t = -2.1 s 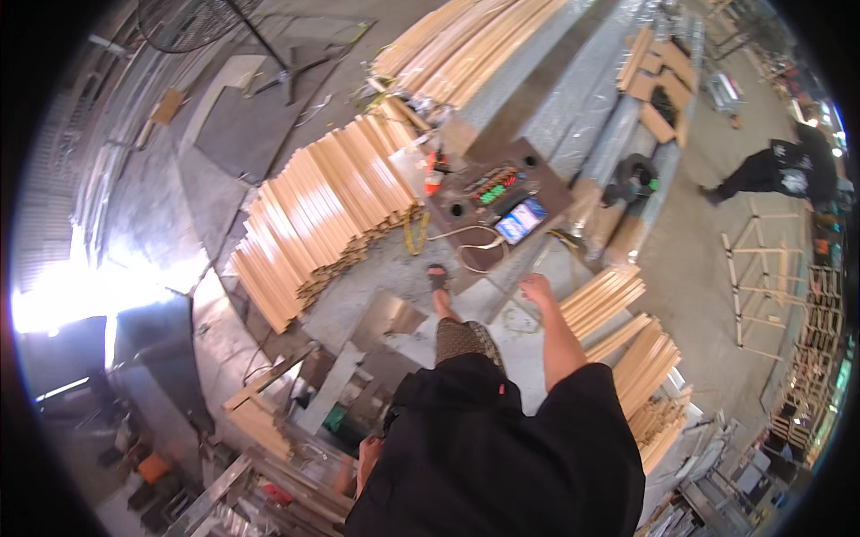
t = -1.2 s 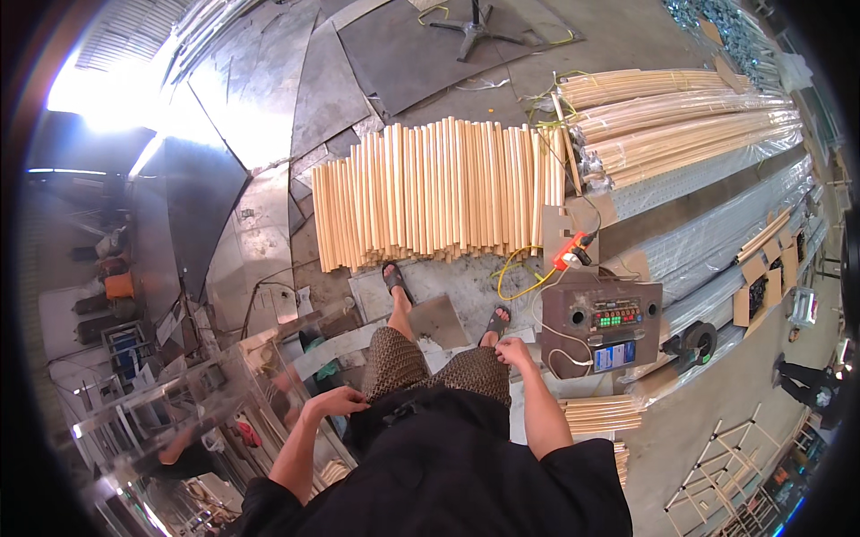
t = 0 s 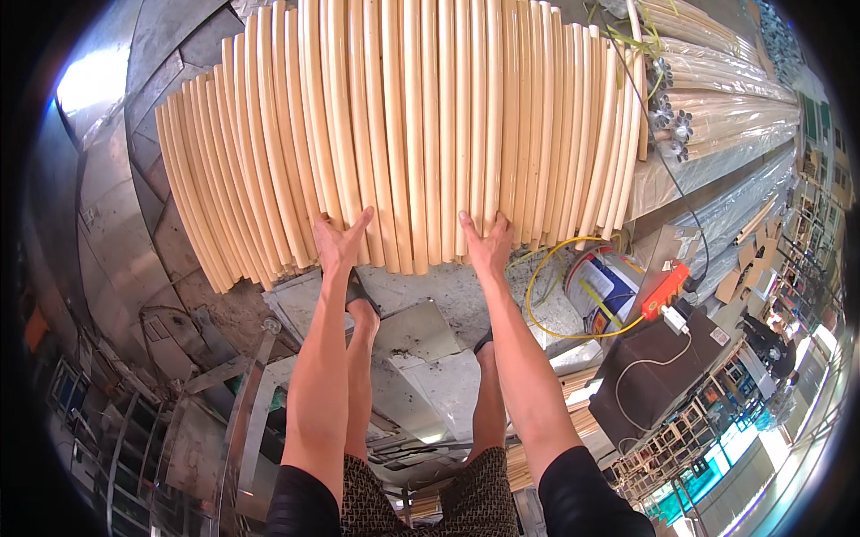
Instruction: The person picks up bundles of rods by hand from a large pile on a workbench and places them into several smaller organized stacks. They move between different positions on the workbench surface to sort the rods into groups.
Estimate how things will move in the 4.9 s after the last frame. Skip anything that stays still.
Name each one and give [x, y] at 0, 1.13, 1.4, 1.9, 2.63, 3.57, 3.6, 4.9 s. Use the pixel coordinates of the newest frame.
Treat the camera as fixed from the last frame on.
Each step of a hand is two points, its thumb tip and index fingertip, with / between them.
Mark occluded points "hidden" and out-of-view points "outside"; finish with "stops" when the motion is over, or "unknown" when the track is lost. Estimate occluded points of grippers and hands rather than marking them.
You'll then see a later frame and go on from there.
bundle of wood-coloured rods: [410, 121] [422, 118] [432, 120] [431, 125] [428, 135] [420, 146] [419, 145] [429, 151]
left hand: [373, 215]/[322, 218] [384, 218]/[362, 211] [391, 220]/[370, 214] [381, 219]/[366, 222] [402, 219]/[377, 214] [399, 213]/[379, 207] [398, 211]/[379, 207] [413, 212]/[401, 202]
right hand: [462, 217]/[501, 214] [474, 213]/[504, 218] [488, 205]/[505, 226] [480, 205]/[512, 211] [479, 199]/[509, 212] [445, 204]/[493, 197] [444, 203]/[493, 197] [462, 195]/[467, 188]

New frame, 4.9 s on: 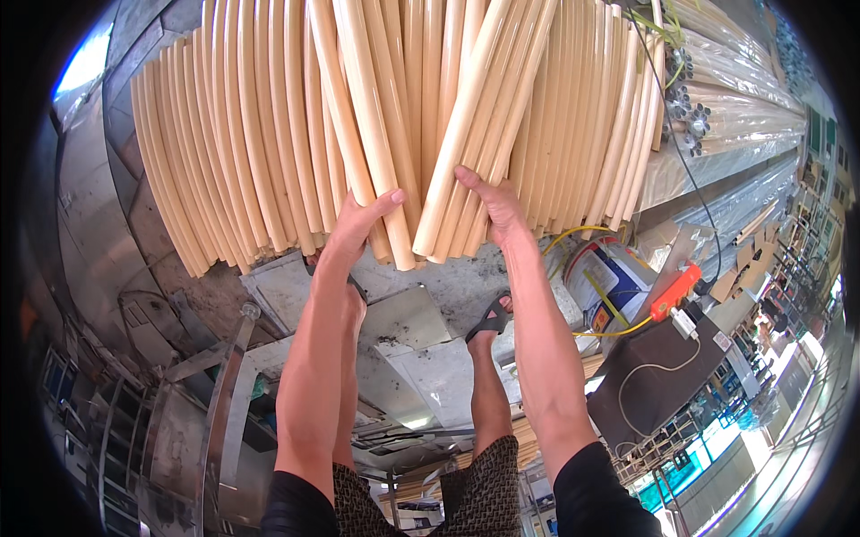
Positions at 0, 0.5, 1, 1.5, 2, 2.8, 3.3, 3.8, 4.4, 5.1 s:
bundle of wood-coloured rods: [423, 121] [426, 115] [432, 118] [431, 133] [439, 151] [469, 210] [480, 364] [491, 481] [516, 488] [582, 431]
left hand: [402, 191]/[388, 179] [396, 190]/[381, 179] [386, 212]/[382, 198] [369, 229]/[371, 223] [419, 248]/[398, 225] [447, 329]/[428, 293] [443, 439]/[437, 410] [457, 531]/[454, 506] [497, 516]/[480, 505] [576, 431]/[566, 429]
right hand: [462, 172]/[465, 165] [447, 175]/[455, 163] [436, 211]/[449, 188] [441, 245]/[443, 213] [460, 240]/[467, 216] [491, 320]/[489, 288] [507, 455]/[492, 415] [486, 524]/[469, 496] [514, 517]/[494, 507] [575, 442]/[568, 435]

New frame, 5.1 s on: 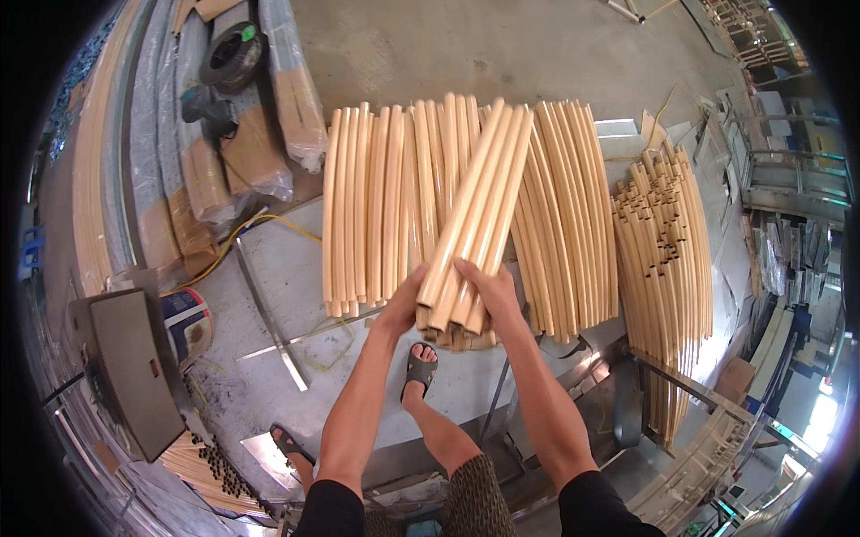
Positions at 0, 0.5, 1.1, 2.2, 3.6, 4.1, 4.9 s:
left hand: [425, 262]/[447, 268] [431, 287]/[420, 271] [406, 287]/[383, 253] [283, 527]/[288, 524] [203, 448]/[203, 455] [194, 434]/[200, 449] [183, 433]/[199, 447]
right hand: [461, 263]/[470, 260] [448, 280]/[455, 267] [496, 283]/[510, 260] [386, 397]/[388, 384] [178, 412]/[177, 387] [176, 422]/[182, 407] [178, 426]/[183, 415]

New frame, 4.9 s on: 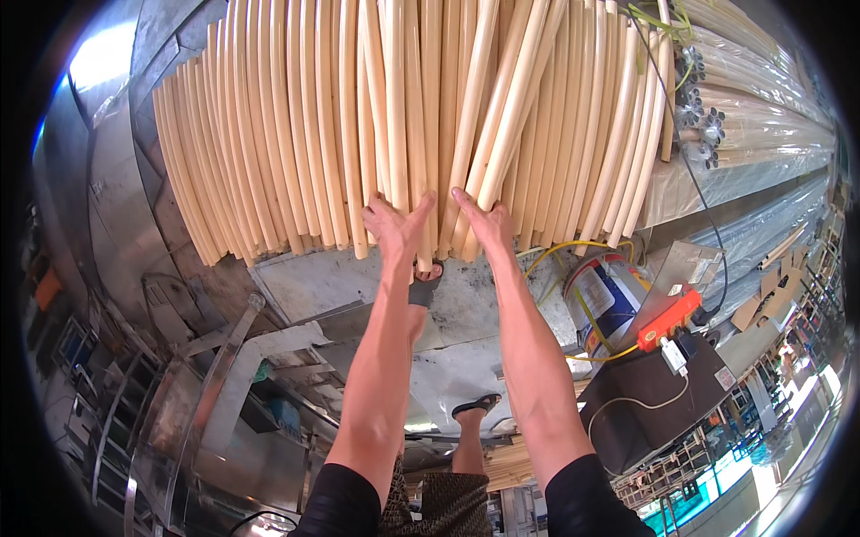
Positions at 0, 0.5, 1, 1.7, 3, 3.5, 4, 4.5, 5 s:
bundle of wood-coloured rods: [443, 121] [448, 130] [452, 120] [442, 130] [468, 506] [526, 500] [597, 419] [592, 395] [590, 392]
left hand: [436, 201]/[375, 196] [432, 203]/[383, 197] [426, 198]/[387, 197] [425, 206]/[383, 200] [446, 521]/[446, 511] [504, 515]/[499, 504] [580, 427]/[580, 414] [570, 405]/[577, 392] [570, 397]/[581, 389]
right hand: [459, 195]/[477, 205] [450, 207]/[463, 203] [457, 210]/[459, 209] [454, 217]/[448, 207] [461, 536]/[448, 525] [513, 527]/[504, 517] [576, 436]/[575, 424] [561, 411]/[563, 404] [545, 407]/[552, 408]

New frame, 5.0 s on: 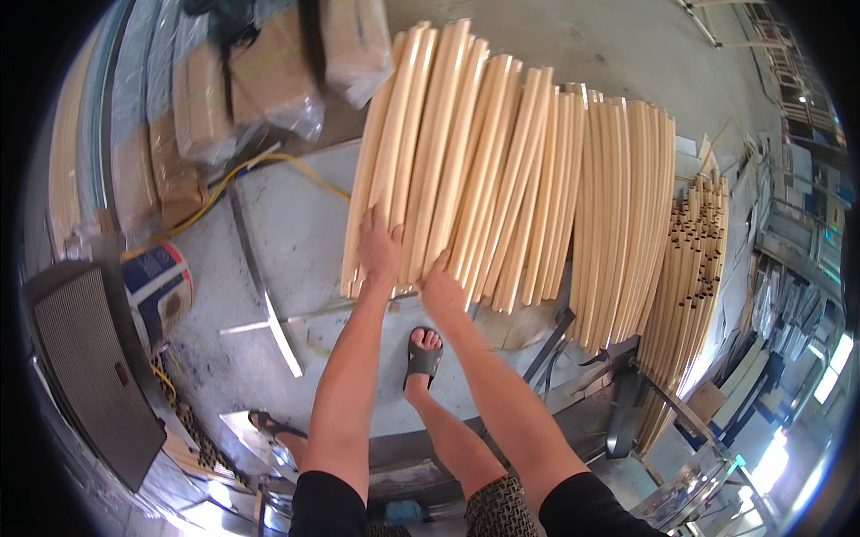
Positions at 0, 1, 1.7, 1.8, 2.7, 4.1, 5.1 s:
left hand: [399, 228]/[377, 204] [277, 499]/[284, 495] [247, 515]/[257, 511] [241, 511]/[251, 508] [191, 452]/[208, 455] [190, 459]/[205, 455] [192, 461]/[201, 454]
right hand: [417, 286]/[452, 254] [309, 447]/[312, 430] [191, 443]/[194, 433] [188, 438]/[192, 431] [181, 441]/[179, 422] [194, 453]/[187, 439] [185, 452]/[191, 440]

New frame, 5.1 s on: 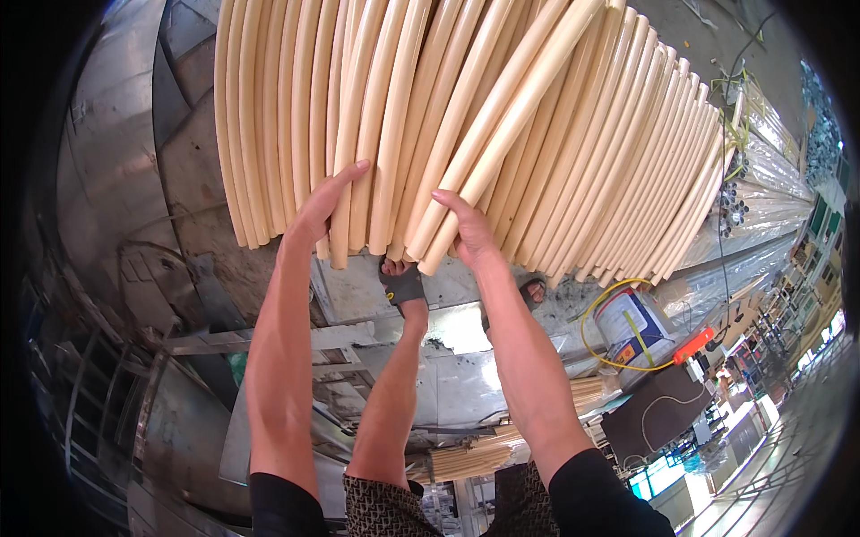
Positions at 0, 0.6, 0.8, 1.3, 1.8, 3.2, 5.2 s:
bundle of wood-coloured rods: [427, 124] [435, 135] [448, 136] [490, 283] [478, 451] [552, 468] hidden
left hand: [363, 162]/[368, 177] [368, 182]/[363, 181] [389, 194]/[374, 176] [442, 378]/[440, 352] [458, 495]/[450, 471] [548, 480]/[541, 471] [484, 413]/[484, 403]
right hand: [436, 195]/[436, 189] [444, 205]/[431, 195] [459, 212]/[443, 198] [512, 383]/[486, 349] [490, 488]/[500, 445] [540, 484]/[532, 476] [506, 433]/[504, 427]

